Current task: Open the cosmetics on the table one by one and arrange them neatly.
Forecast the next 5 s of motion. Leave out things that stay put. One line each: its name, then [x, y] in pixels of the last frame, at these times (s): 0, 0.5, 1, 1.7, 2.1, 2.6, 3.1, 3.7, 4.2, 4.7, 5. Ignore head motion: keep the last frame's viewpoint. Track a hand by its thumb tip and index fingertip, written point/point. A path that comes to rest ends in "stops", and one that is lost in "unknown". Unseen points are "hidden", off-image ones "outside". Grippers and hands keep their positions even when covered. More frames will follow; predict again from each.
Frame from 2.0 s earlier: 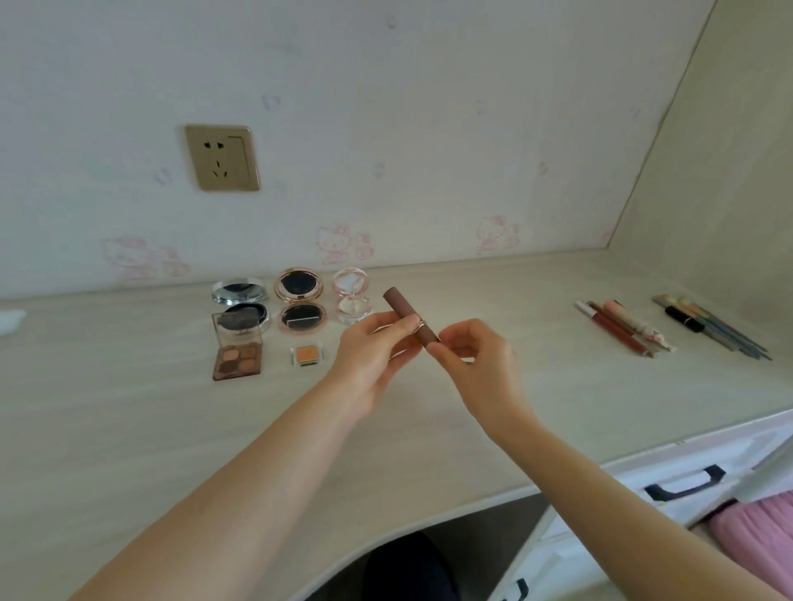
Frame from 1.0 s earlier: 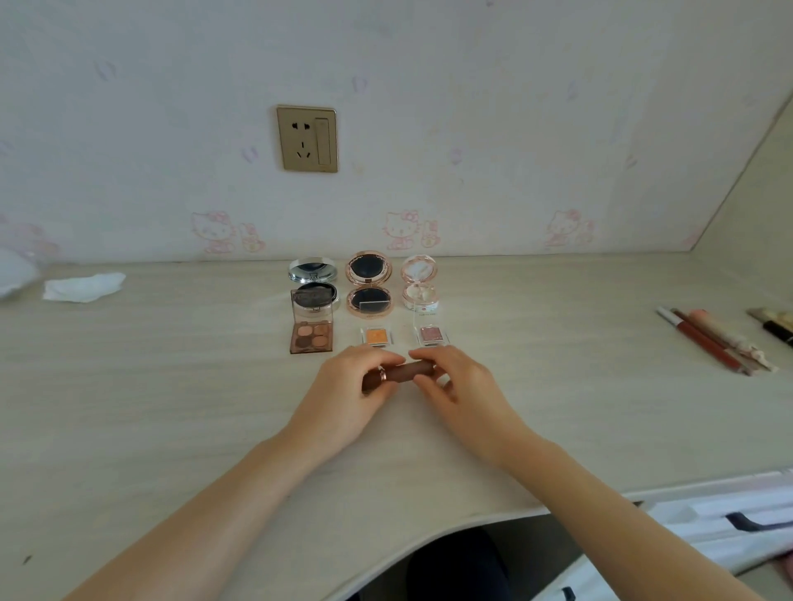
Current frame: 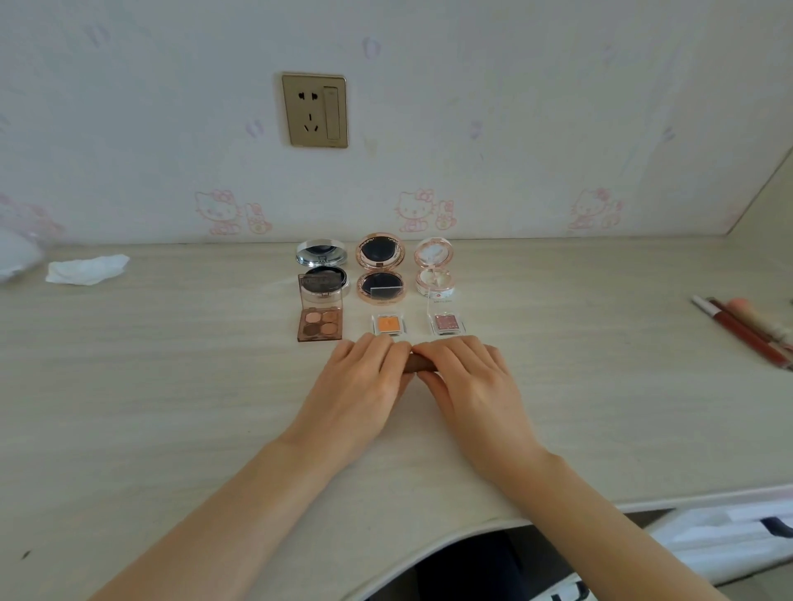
brown and rose-gold lipstick: [390, 359] [392, 357] [394, 356] [380, 344] [451, 334] [506, 251] [486, 263] [482, 261] stops
brown lipstick cap: [419, 363] [418, 368] [442, 350] [457, 354] [510, 349] [541, 271] [508, 272] [496, 264] stops
left hand: [403, 363]/[397, 358] [415, 364]/[395, 367] [403, 367]/[388, 356] [385, 345]/[388, 340] [453, 337]/[457, 328] [515, 259]/[509, 253] [488, 270]/[484, 264] [483, 266]/[480, 259] [482, 269]/[479, 258] [477, 240]/[472, 231] [532, 270]/[533, 259]
right hand: [425, 363]/[417, 357] [425, 366]/[412, 358] [447, 357]/[437, 337] [456, 365]/[449, 340] [505, 352]/[507, 336] [540, 270]/[539, 261] [506, 277]/[507, 267] [496, 276]/[492, 260] [497, 278]/[491, 259] [534, 282]/[532, 259] [610, 310]/[605, 280]

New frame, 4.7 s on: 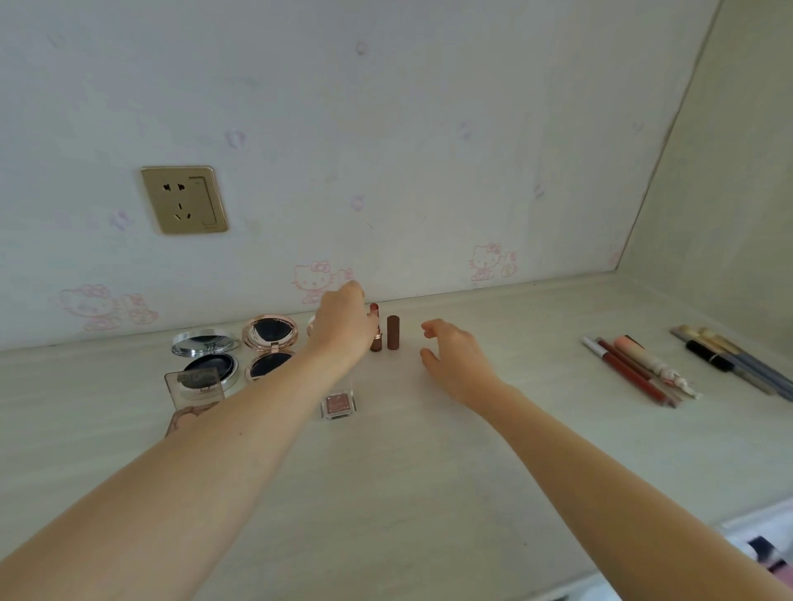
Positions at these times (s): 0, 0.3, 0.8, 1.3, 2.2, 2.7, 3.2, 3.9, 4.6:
black lipstick: [719, 362] [719, 362] [719, 362] [717, 362] [715, 362] [724, 353] [657, 329] [445, 383] [320, 465]
black lipstick cap: [700, 351] [700, 351] [700, 351] [700, 351] [697, 353] [708, 335] [641, 308] [447, 353] [349, 458]
left hand: [363, 311]/[360, 301] [412, 339]/[417, 326] [552, 385]/[551, 374] [630, 356]/[643, 354] [690, 352]/[692, 347] [703, 338]/[699, 316] [647, 321]/[640, 312] [448, 377]/[446, 371] [330, 473]/[335, 450]
right hand: [427, 346]/[426, 322] [495, 370]/[490, 339] [643, 395]/[630, 363] [720, 370]/[709, 351] [718, 364]/[723, 356] [733, 359]/[733, 341] [668, 342]/[674, 319] [458, 395]/[455, 377] [359, 466]/[346, 444]

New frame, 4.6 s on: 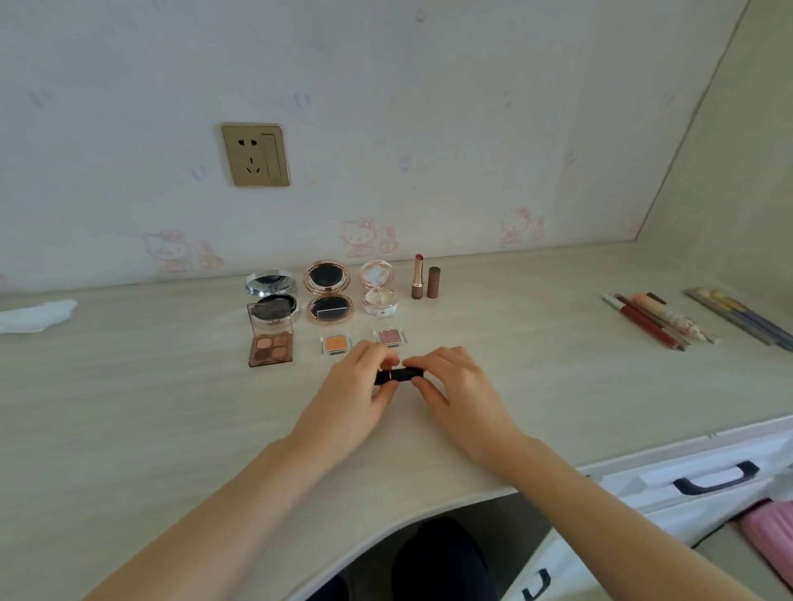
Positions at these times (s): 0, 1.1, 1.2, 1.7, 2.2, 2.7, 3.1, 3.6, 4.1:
black lipstick: [385, 375] [375, 383] [376, 379] [369, 365] [437, 329] [435, 308] [431, 296] hidden hidden
black lipstick cap: [408, 373] [403, 380] [411, 374] [428, 364] [477, 329] [452, 310] [445, 301] stops
left hand: [394, 381]/[398, 364] [403, 392]/[378, 393] [394, 385]/[377, 388] [382, 363]/[382, 367] [438, 326]/[440, 329] [432, 303]/[430, 310] [419, 299]/[423, 301] [415, 288]/[421, 292] [412, 289]/[420, 293]
right hand: [417, 378]/[405, 362] [415, 377]/[409, 368] [427, 374]/[416, 362] [430, 372]/[424, 351] [479, 335]/[469, 319] [454, 312]/[449, 300] [447, 307]/[444, 294] [442, 303]/[442, 293] [445, 302]/[447, 288]

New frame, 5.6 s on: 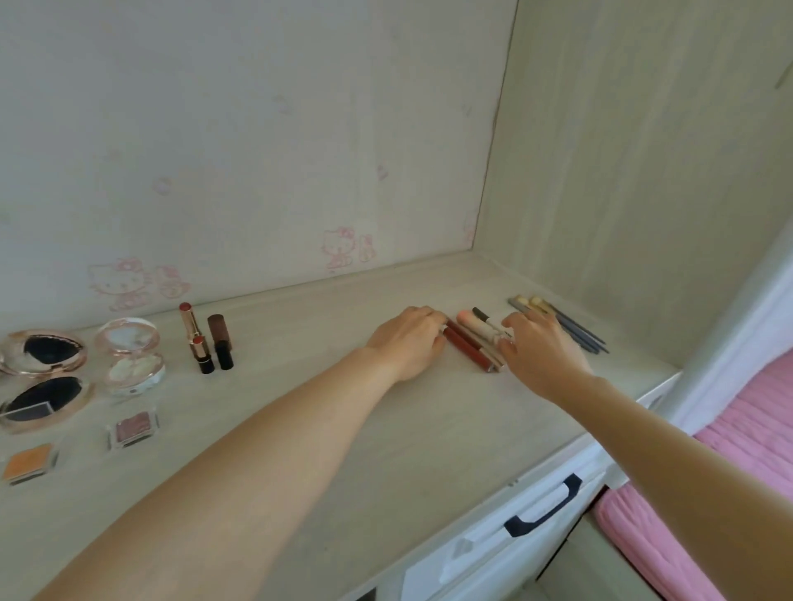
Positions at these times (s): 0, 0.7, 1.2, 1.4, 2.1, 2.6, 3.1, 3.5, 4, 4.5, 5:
pink lip gloss with white bunny cap: [481, 327] [489, 329] [471, 290] [442, 288] [196, 360] [34, 457] outside [4, 504] outside [6, 507] [14, 507]
left hand: [440, 331]/[443, 321] [474, 319]/[479, 321] [445, 310]/[455, 284] [415, 311]/[417, 287] [170, 389]/[171, 385] outside/[21, 482] outside outside outside outside outside
right hand: [504, 334]/[508, 327] [500, 330]/[504, 324] [488, 280]/[484, 281] [459, 274]/[463, 264] [201, 341]/[223, 322] [33, 439]/[60, 412] outside/[25, 440] outside/[31, 475] outside/[22, 440] outside/[14, 454] [9, 497]/[41, 457]

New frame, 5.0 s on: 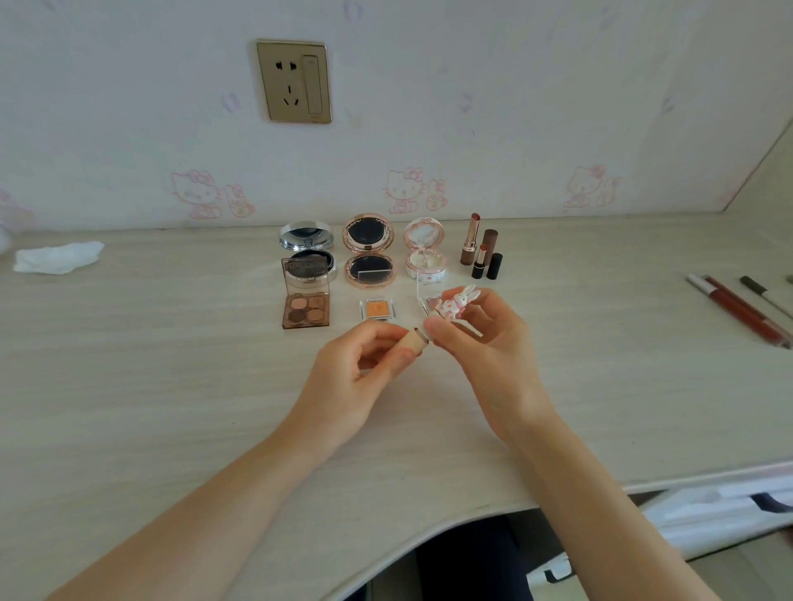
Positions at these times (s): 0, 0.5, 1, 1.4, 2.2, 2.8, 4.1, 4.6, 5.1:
pink lip gloss with white bunny cap: [425, 332] [418, 326] [425, 333] [426, 335] [423, 327] [429, 325] [500, 321] [481, 317] [479, 314]
left hand: [412, 348]/[413, 336] [407, 343]/[409, 333] [412, 348]/[415, 337] [412, 350]/[415, 339] [410, 344]/[413, 335] [418, 346]/[416, 335] [520, 363]/[530, 352] [505, 358]/[511, 357] [506, 356]/[511, 346]
right hand: [428, 324]/[438, 304] [428, 322]/[444, 289] [430, 320]/[444, 292] [429, 326]/[445, 293] [429, 325]/[445, 287] [445, 312]/[452, 288] [474, 302]/[491, 304] [458, 298]/[476, 306] [456, 293]/[476, 301]

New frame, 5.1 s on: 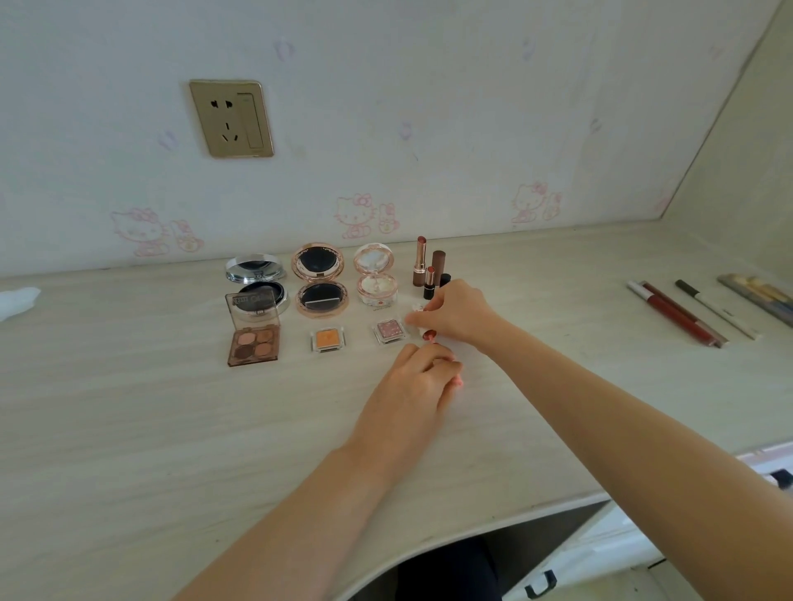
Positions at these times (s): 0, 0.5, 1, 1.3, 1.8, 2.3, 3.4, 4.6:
red lip pencil with white cap: [673, 313] [673, 313] [673, 313] [673, 313] [673, 313] [674, 312] [608, 323] [341, 322]
left hand: [453, 378]/[458, 367] [448, 379]/[455, 362] [463, 392]/[468, 370] [510, 388]/[513, 375] [641, 329]/[640, 314] [632, 300]/[633, 276] [575, 310]/[578, 299] [358, 327]/[360, 314]
right hand: [407, 316]/[428, 322] [409, 322]/[431, 325] [489, 308]/[489, 314] [604, 336]/[597, 323] [717, 343]/[705, 331] [703, 329]/[700, 318] [639, 352]/[649, 349] [368, 373]/[375, 374]

